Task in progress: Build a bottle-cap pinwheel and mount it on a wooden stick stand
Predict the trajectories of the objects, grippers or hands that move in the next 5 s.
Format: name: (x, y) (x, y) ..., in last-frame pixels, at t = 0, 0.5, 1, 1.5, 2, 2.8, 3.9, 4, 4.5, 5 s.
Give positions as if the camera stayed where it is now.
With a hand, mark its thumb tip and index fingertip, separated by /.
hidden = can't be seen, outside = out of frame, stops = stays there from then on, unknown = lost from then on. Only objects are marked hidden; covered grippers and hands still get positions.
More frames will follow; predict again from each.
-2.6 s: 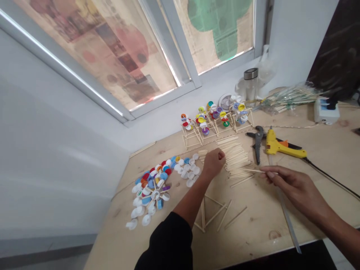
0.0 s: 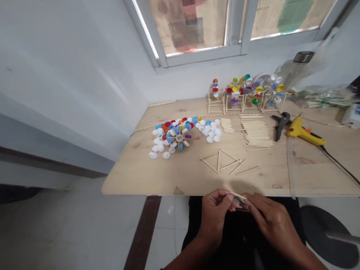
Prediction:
thin wooden stick: (239, 197) (255, 181) (250, 177) (252, 179) hidden hidden hidden hidden hidden hidden
left hand: (234, 196)/(234, 199) (247, 203)/(249, 205) (246, 197)/(248, 203) (242, 190)/(245, 195) (236, 190)/(239, 197) (234, 188)/(236, 194) (234, 177)/(237, 179) (234, 177)/(237, 179) (231, 178)/(235, 181) (229, 178)/(234, 181)
right hand: (248, 205)/(237, 200) (260, 185)/(253, 183) (253, 179)/(247, 179) (255, 180)/(249, 181) (263, 142)/(260, 143) (251, 167)/(245, 165) (259, 164)/(261, 170) (259, 164)/(261, 170) (270, 161)/(271, 166) (257, 198)/(258, 207)

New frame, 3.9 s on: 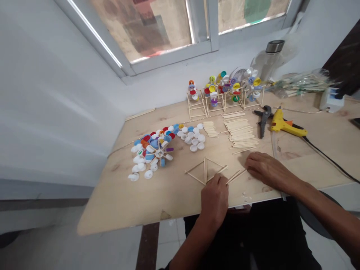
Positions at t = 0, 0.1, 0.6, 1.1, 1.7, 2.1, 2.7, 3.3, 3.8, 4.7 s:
thin wooden stick: (232, 177) (232, 177) (230, 180) (229, 179) (228, 179) (228, 181) (227, 185) (228, 187) (229, 185) (233, 185)
thin wooden stick: (237, 176) (237, 176) (233, 179) (234, 181) (233, 180) (231, 185) (230, 187) (231, 187) (231, 186) (234, 187)
left hand: (224, 186)/(227, 188) (224, 186)/(227, 187) (220, 188)/(225, 192) (219, 189)/(224, 191) (219, 189)/(223, 191) (221, 192)/(225, 193) (218, 192)/(225, 191) (219, 193)/(227, 192) (221, 189)/(226, 192) (230, 190)/(233, 191)
right hand: (248, 167)/(251, 173) (247, 167)/(251, 173) (258, 161)/(261, 167) (249, 210)/(252, 218) (244, 232)/(230, 227) (242, 190)/(233, 180) (240, 186)/(232, 178) (239, 184)/(235, 183) (239, 187)/(238, 189) (238, 186)/(237, 188)

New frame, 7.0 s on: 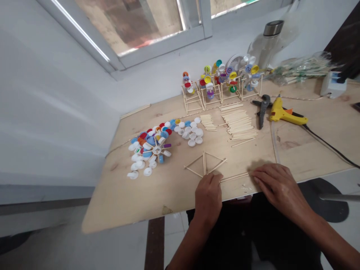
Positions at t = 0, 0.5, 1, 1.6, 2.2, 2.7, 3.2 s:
yellow hot glue gun: (284, 114) (284, 114) (284, 114) (284, 114) (280, 112) (280, 111) (302, 112)
left hand: (217, 184)/(224, 179) (218, 184)/(224, 179) (226, 183)/(230, 182) (229, 181)/(235, 183) stops
right hand: (257, 179)/(251, 176) (257, 180)/(251, 177) (262, 176)/(258, 173) (293, 143)/(290, 142) (285, 117)/(286, 110) (280, 115)/(289, 112) (299, 129)/(294, 131)

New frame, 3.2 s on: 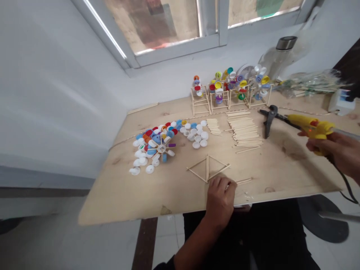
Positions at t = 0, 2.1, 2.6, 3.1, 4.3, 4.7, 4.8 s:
yellow hot glue gun: (311, 127) (279, 197) (280, 198) (281, 199) (281, 200) (280, 199) (279, 198)
right hand: (307, 143)/(301, 144) (280, 213)/(273, 203) (280, 216)/(274, 209) (282, 214)/(280, 211) (279, 212)/(273, 203) (279, 211)/(276, 205) (280, 211)/(277, 205)

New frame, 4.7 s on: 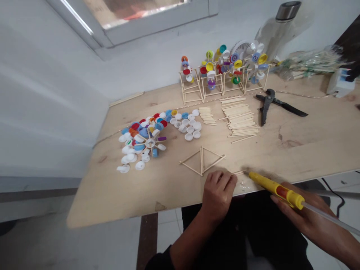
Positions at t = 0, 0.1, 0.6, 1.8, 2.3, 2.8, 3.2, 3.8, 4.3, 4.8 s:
yellow hot glue gun: (278, 190) (277, 189) (280, 193) (285, 187) (289, 150) (292, 125) (293, 109) (286, 113) (293, 116) (293, 116)
left hand: (234, 182)/(236, 178) (234, 182)/(236, 179) (233, 182)/(236, 178) (241, 187)/(236, 179) (237, 185)/(237, 180) (233, 182)/(238, 178) (230, 178)/(238, 180) (233, 176)/(234, 178) (233, 177)/(234, 179) (236, 177)/(235, 179)
right hand: (275, 200)/(272, 193) (276, 199)/(273, 193) (278, 201)/(272, 194) (282, 198)/(281, 201) unknown

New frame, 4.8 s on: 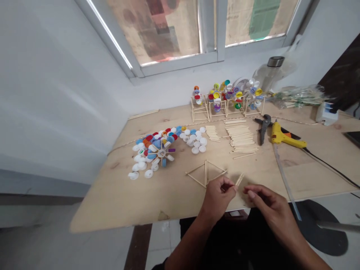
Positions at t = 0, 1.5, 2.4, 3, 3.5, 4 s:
thin wooden stick: (237, 182) (230, 180) hidden hidden hidden hidden
thin wooden stick: (239, 183) (243, 182) (250, 178) (235, 172) (234, 167) (241, 173)
wooden stick triangle: (199, 175) (199, 175) (196, 179) (187, 181) stops
left hand: (236, 188)/(235, 191) (229, 186)/(227, 190) (188, 183)/(191, 184) (206, 181)/(210, 181) (210, 183)/(214, 183) (211, 183)/(215, 183)
right hand: (249, 192)/(245, 190) (244, 185)/(244, 187) (247, 172)/(248, 175) (234, 165)/(234, 171) (235, 161)/(235, 165) (241, 165)/(241, 170)

